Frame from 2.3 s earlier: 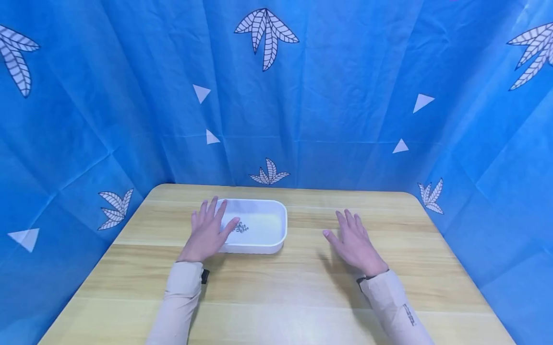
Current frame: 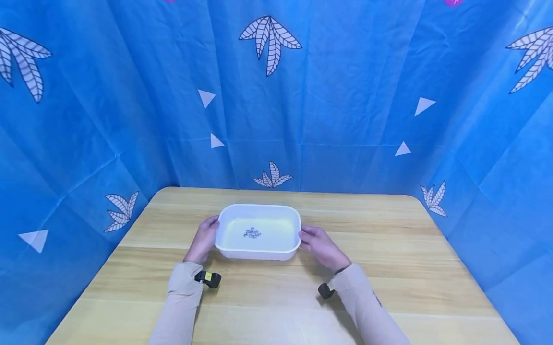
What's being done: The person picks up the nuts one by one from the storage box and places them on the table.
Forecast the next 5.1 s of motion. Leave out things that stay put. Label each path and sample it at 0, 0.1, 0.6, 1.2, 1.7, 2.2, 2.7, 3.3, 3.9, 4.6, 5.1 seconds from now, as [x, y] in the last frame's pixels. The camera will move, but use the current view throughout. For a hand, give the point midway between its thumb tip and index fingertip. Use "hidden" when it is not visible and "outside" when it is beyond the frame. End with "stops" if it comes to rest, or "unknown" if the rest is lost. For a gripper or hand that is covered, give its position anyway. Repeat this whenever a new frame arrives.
right hand: [293, 231] [295, 232] [297, 233] [297, 233] [297, 232] [298, 231] [299, 231] [302, 220] [286, 213] [265, 207] [258, 210]

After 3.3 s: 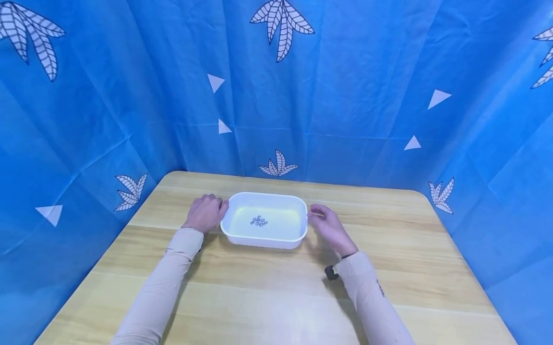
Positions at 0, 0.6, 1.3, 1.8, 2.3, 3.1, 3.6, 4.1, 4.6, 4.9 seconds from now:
right hand: [306, 211] [291, 203] [270, 196] [263, 198] [259, 205] [262, 215] [263, 220] stops

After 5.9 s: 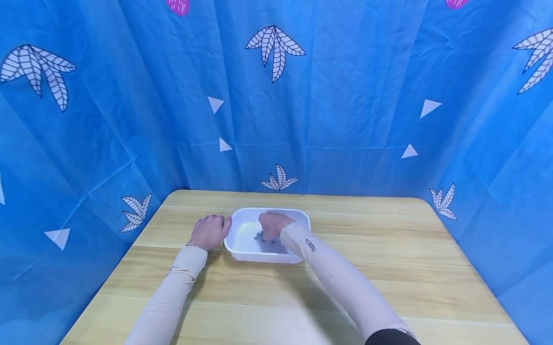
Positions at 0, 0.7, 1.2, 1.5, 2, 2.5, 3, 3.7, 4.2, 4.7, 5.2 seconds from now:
small metal nut: hidden [262, 232] [260, 229] [260, 228] [268, 223] [283, 217] [296, 216] [315, 221] [321, 231] [322, 237] [322, 237]
right hand: [261, 235] [260, 232] [256, 229] [255, 228] [264, 223] [279, 217] [293, 217] [311, 222] [318, 231] [321, 238] [320, 239]

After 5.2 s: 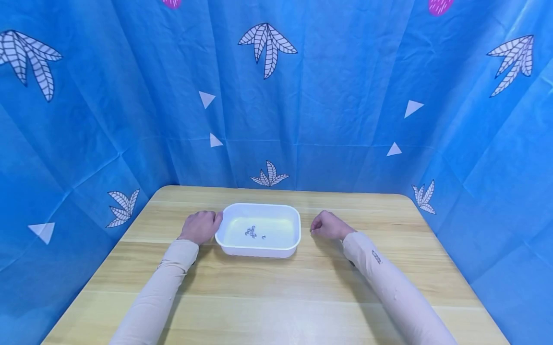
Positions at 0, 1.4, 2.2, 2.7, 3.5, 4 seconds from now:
right hand: [310, 233] [309, 236] [309, 238] [307, 238] [308, 237] [302, 209]

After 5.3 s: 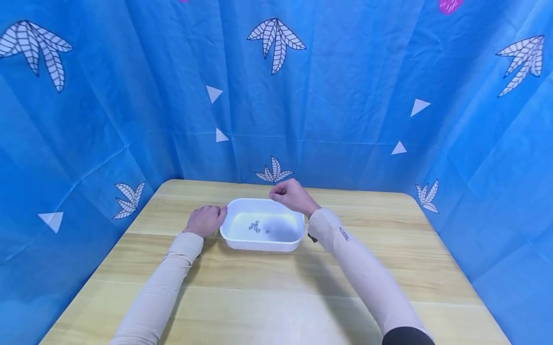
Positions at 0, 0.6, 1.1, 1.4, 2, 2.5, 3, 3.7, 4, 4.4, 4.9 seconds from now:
right hand: [266, 197] [254, 202] [247, 206] [246, 209] [247, 221] [252, 224] [253, 225] [252, 227] stops

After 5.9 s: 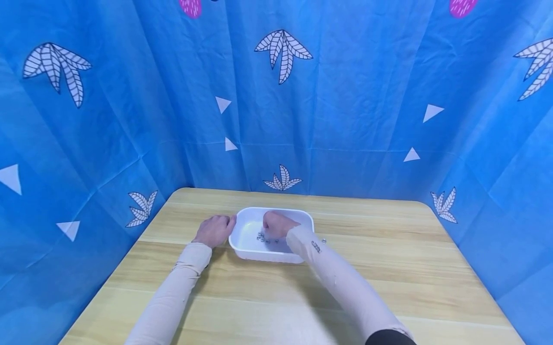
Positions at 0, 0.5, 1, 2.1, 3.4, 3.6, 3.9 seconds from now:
small metal nut: hidden [260, 226] [259, 223] [262, 215] [284, 206] [289, 205] [300, 207]
right hand: [261, 234] [257, 229] [256, 223] [258, 214] [279, 204] [285, 204] [296, 206]

